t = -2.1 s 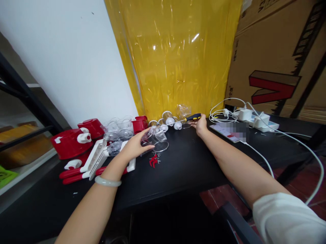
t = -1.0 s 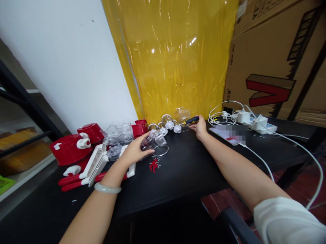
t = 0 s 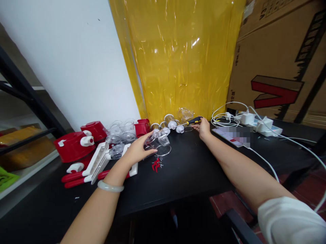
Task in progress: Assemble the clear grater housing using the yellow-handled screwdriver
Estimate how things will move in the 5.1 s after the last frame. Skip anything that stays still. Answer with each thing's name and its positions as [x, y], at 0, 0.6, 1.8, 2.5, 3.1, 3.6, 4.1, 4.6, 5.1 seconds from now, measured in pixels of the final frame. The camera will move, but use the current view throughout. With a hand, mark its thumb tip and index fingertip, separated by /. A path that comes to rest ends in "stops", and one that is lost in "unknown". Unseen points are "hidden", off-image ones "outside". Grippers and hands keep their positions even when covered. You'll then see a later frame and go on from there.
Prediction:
right hand: [200, 119]/[198, 117] [201, 115]/[199, 116] [200, 112]/[198, 112] [201, 113]/[200, 112] [203, 112]/[199, 111] [203, 111]/[199, 110] [203, 111]/[198, 111] [202, 109]/[197, 114] [204, 109]/[197, 115]

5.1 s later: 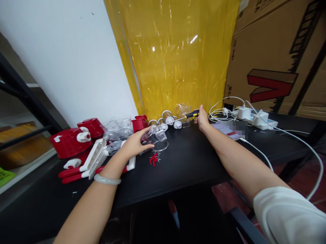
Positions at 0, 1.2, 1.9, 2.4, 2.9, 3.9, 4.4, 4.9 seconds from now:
right hand: [200, 104]/[194, 110] [199, 107]/[194, 111] [197, 109]/[196, 108] unknown

